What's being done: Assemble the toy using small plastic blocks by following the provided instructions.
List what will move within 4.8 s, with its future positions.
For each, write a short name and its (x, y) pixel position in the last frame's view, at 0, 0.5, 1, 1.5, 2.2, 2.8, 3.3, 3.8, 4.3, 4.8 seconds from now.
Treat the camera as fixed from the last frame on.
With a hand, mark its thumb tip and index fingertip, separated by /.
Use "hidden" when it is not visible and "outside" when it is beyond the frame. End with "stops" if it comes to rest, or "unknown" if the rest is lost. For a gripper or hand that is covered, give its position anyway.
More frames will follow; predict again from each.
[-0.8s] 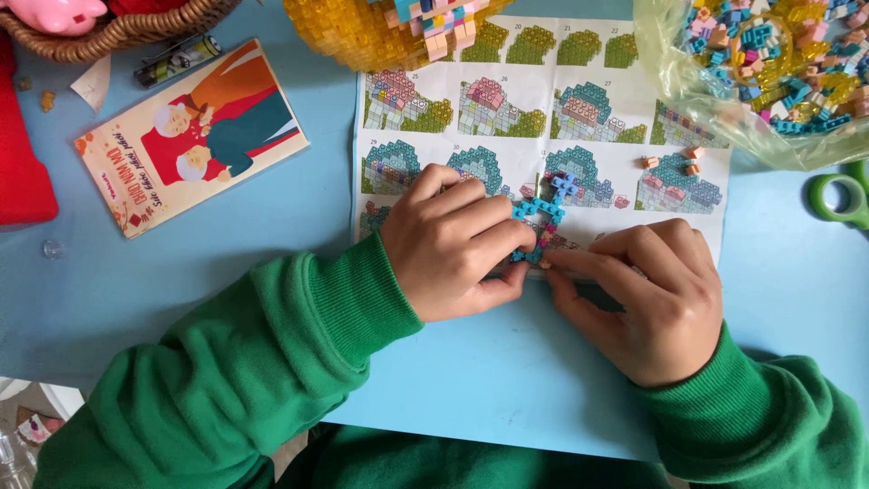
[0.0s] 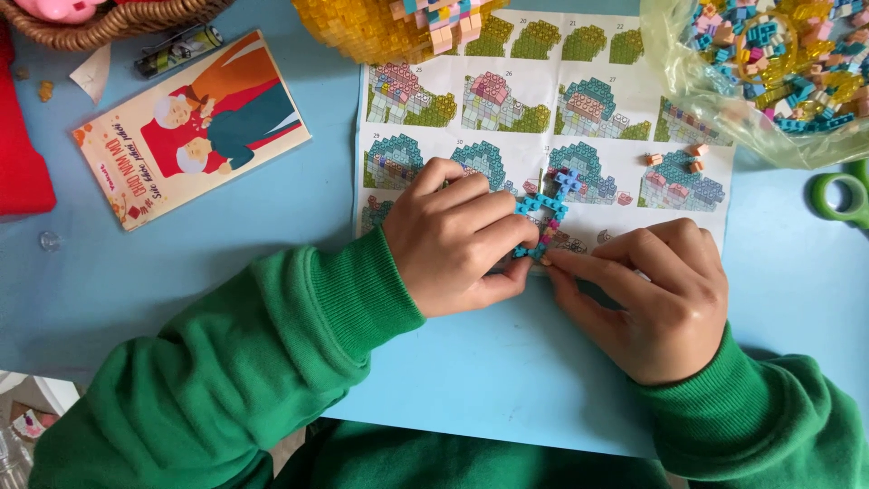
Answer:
small blue and pink block assembly: (546, 213) (546, 213) (549, 211) (551, 209) (569, 211) (573, 231) (580, 230) (581, 230) (577, 219) (572, 220)
tiny magenta block: hidden hidden hidden hidden hidden hidden (761, 121) (767, 124) (628, 231) (563, 268)
left hand: (524, 244)/(518, 238) (524, 242)/(520, 236) (537, 243)/(523, 237) (536, 241)/(528, 243) (555, 242)/(553, 239) (522, 210)/(552, 229) (537, 222)/(556, 231) (545, 252)/(555, 233) (544, 240)/(553, 227) (533, 241)/(548, 228)
right hand: (548, 259)/(558, 251) (548, 260)/(553, 252) (549, 255)/(552, 257) (553, 260)/(555, 250) (582, 295)/(576, 250) (849, 92)/(862, 69) (776, 130)/(798, 96) (766, 124)/(802, 105) (651, 244)/(660, 230) (567, 274)/(567, 252)

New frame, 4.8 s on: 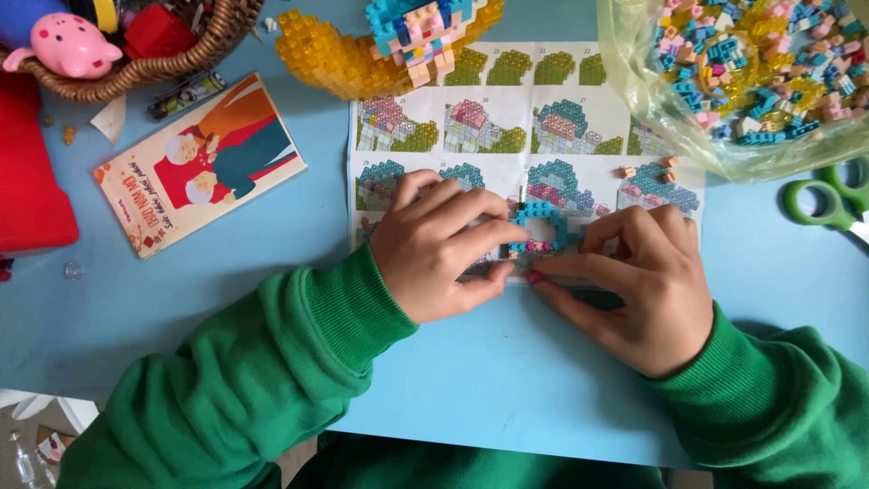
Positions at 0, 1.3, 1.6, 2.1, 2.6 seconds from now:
left hand: (504, 251)/(515, 238) (535, 254)/(522, 258) (534, 254)/(522, 260) (534, 255)/(520, 260) (533, 254)/(512, 259)
right hand: (539, 282)/(537, 260) (544, 273)/(561, 253) (546, 274)/(563, 252) (544, 270)/(561, 254) (544, 262)/(559, 260)

